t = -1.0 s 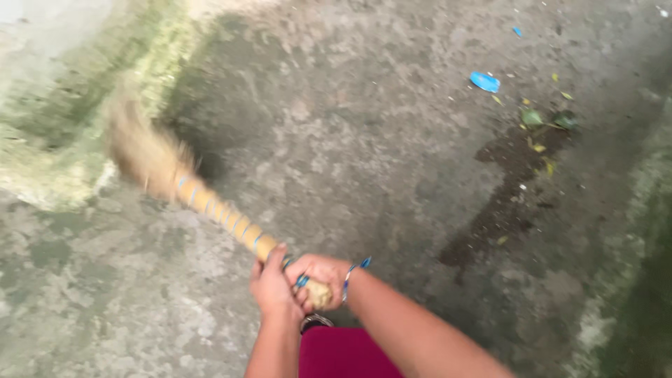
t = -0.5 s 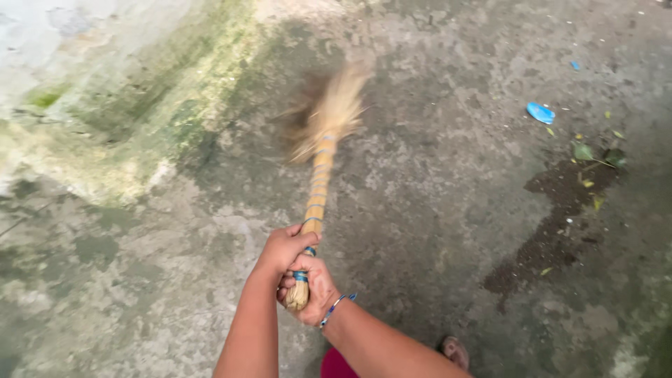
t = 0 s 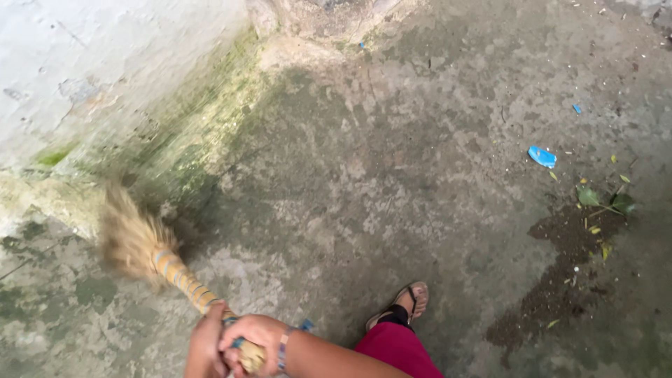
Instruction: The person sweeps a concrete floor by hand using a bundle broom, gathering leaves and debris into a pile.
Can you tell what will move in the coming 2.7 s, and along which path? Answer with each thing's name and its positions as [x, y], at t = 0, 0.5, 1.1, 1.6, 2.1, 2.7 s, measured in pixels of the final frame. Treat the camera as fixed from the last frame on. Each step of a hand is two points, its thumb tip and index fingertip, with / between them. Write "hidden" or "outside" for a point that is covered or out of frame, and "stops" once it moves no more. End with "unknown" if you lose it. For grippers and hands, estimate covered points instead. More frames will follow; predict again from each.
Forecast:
straw bundle broom: [173, 271] [374, 128] [357, 66] [417, 39] [437, 87] [423, 113]
left hand: [224, 304]/[232, 312] [369, 196]/[356, 181] [394, 116]/[377, 114] [358, 102]/[356, 85] [409, 132]/[406, 125] [445, 186]/[428, 171]
right hand: [222, 344]/[227, 348] [345, 209]/[347, 214] [364, 121]/[353, 122] [339, 119]/[332, 112] [385, 135]/[379, 131] [432, 187]/[421, 183]

